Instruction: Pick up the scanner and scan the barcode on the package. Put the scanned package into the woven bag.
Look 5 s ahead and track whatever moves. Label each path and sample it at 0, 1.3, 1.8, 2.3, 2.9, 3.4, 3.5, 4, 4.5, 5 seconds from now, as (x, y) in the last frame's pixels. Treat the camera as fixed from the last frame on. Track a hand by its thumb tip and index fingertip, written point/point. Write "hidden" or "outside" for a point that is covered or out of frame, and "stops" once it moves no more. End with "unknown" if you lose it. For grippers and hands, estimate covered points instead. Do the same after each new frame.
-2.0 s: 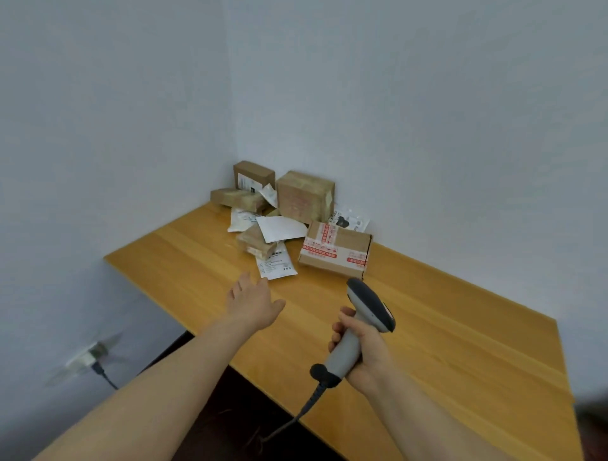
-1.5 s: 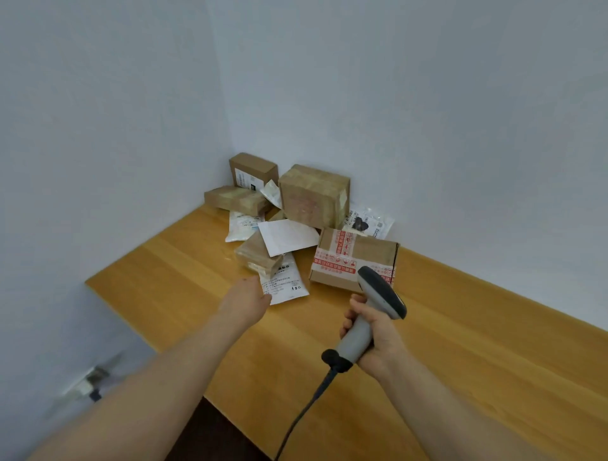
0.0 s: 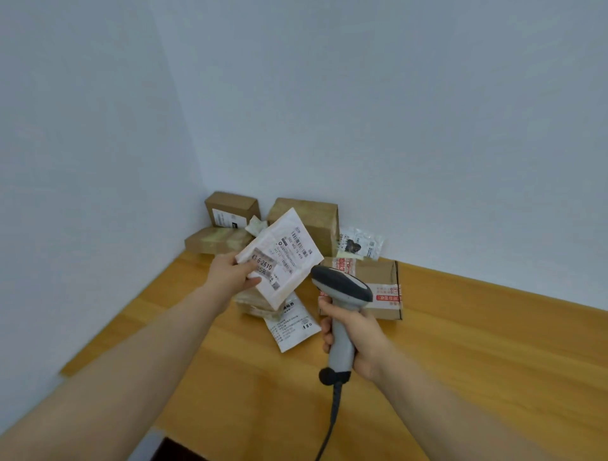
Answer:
gray handheld barcode scanner: (341, 321) (376, 325) (417, 321) outside hidden hidden hidden hidden hidden outside
wide white mailer envelope: (281, 258) (306, 253) (353, 263) (596, 386) outside hidden hidden outside hidden hidden
left hand: (256, 265)/(254, 264) (280, 281)/(277, 277) (321, 284)/(320, 279) (514, 376)/(517, 366) outside outside outside outside outside outside
right hand: (313, 305)/(318, 311) (345, 310)/(354, 318) (389, 305)/(396, 304) outside unknown

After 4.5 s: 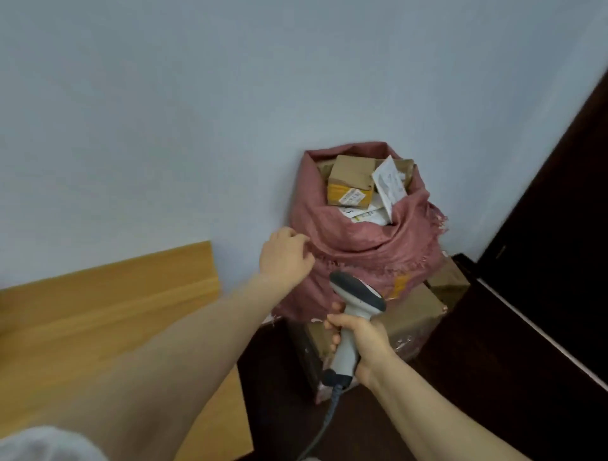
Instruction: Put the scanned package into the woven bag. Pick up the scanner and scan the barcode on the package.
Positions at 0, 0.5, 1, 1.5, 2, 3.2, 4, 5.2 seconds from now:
gray handheld barcode scanner: (351, 326) (65, 405) outside outside outside outside outside outside
left hand: (310, 253)/(307, 239) outside outside outside outside outside outside outside
right hand: (327, 322)/(329, 314) (26, 415)/(30, 409) outside outside outside outside outside outside

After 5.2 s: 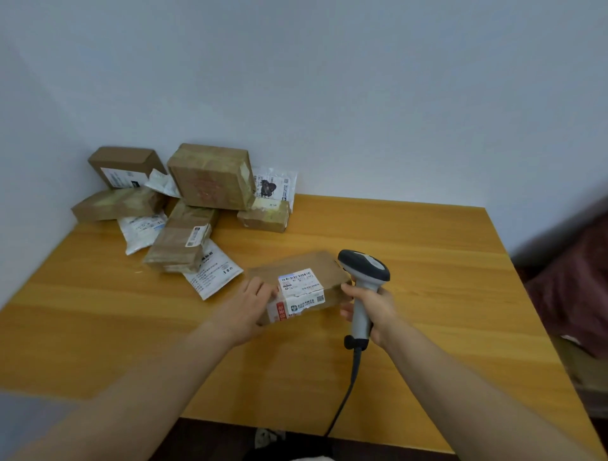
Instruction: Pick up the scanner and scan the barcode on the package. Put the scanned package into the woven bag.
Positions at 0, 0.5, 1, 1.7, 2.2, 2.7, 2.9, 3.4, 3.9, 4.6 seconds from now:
gray handheld barcode scanner: (362, 296) (364, 308) (356, 304) (353, 318) (427, 301) (568, 372) outside outside outside outside
cardboard box with red-and-white tape: (297, 286) (303, 294) (298, 275) (277, 245) (331, 267) (455, 285) (574, 299) outside outside outside
left hand: (270, 322)/(277, 289) (281, 340)/(264, 263) (274, 317)/(265, 245) (251, 290)/(248, 210) (308, 334)/(280, 242) (418, 297)/(397, 282) (522, 303)/(525, 298) outside outside outside
right hand: (340, 288)/(349, 287) (341, 301)/(350, 300) (335, 299)/(340, 301) (328, 321)/(338, 324) (400, 282)/(409, 283) (536, 337)/(536, 339) outside outside outside outside

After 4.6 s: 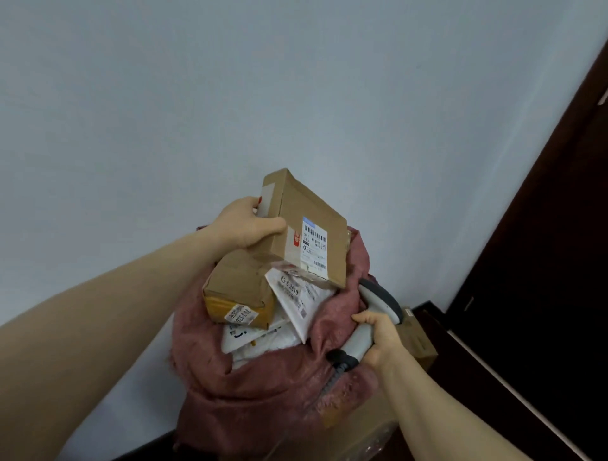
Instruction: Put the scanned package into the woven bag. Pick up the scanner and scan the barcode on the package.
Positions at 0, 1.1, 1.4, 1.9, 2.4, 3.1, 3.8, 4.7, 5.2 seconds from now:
gray handheld barcode scanner: (369, 324) (378, 305) (386, 318) (391, 460) outside hidden hidden hidden hidden
cardboard box with red-and-white tape: (302, 228) (332, 265) (332, 275) (332, 275) (332, 275) hidden hidden hidden hidden
left hand: (287, 223)/(280, 213) (342, 285)/(334, 267) (307, 257)/(315, 266) (214, 367)/(217, 352) outside unknown
right hand: (346, 323)/(340, 315) (357, 299)/(349, 282) (364, 306)/(363, 291) (358, 441)/(359, 397) outside unknown

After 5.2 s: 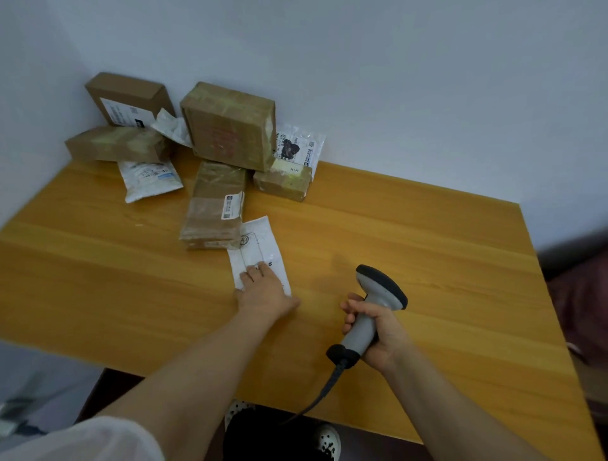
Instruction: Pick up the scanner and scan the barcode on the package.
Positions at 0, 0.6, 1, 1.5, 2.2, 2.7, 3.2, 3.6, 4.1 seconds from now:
gray handheld barcode scanner: (370, 315) (373, 284) (366, 275) (351, 268) (351, 261) (350, 263) (342, 265) (411, 288) outside
long white plastic mailer: (257, 257) (305, 241) (314, 249) (271, 216) (269, 209) (271, 218) (272, 219) (332, 240) outside
left hand: (299, 301)/(257, 262) (265, 277)/(287, 247) (297, 244)/(305, 239) (261, 210)/(260, 200) (244, 188)/(251, 190) (247, 192)/(255, 196) (253, 195)/(260, 200) (303, 205)/(308, 213) outside
right hand: (342, 307)/(342, 299) (345, 273)/(354, 267) (332, 278)/(345, 257) (317, 262)/(325, 256) (318, 265)/(330, 260) (317, 267)/(331, 262) (311, 268)/(324, 265) (377, 279)/(387, 272) outside

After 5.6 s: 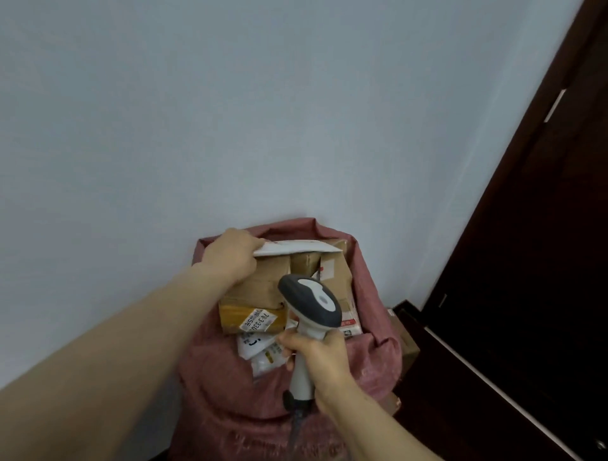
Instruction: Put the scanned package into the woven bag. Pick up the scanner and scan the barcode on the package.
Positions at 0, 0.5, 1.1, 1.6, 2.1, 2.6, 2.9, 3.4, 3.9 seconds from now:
gray handheld barcode scanner: (308, 336) (196, 430) hidden hidden hidden hidden hidden hidden hidden
long white plastic mailer: (295, 247) (262, 280) hidden hidden hidden hidden hidden hidden hidden
left hand: (251, 251)/(263, 241) (104, 341)/(118, 299) unknown
right hand: (280, 341)/(283, 343) (157, 448)/(161, 440) unknown

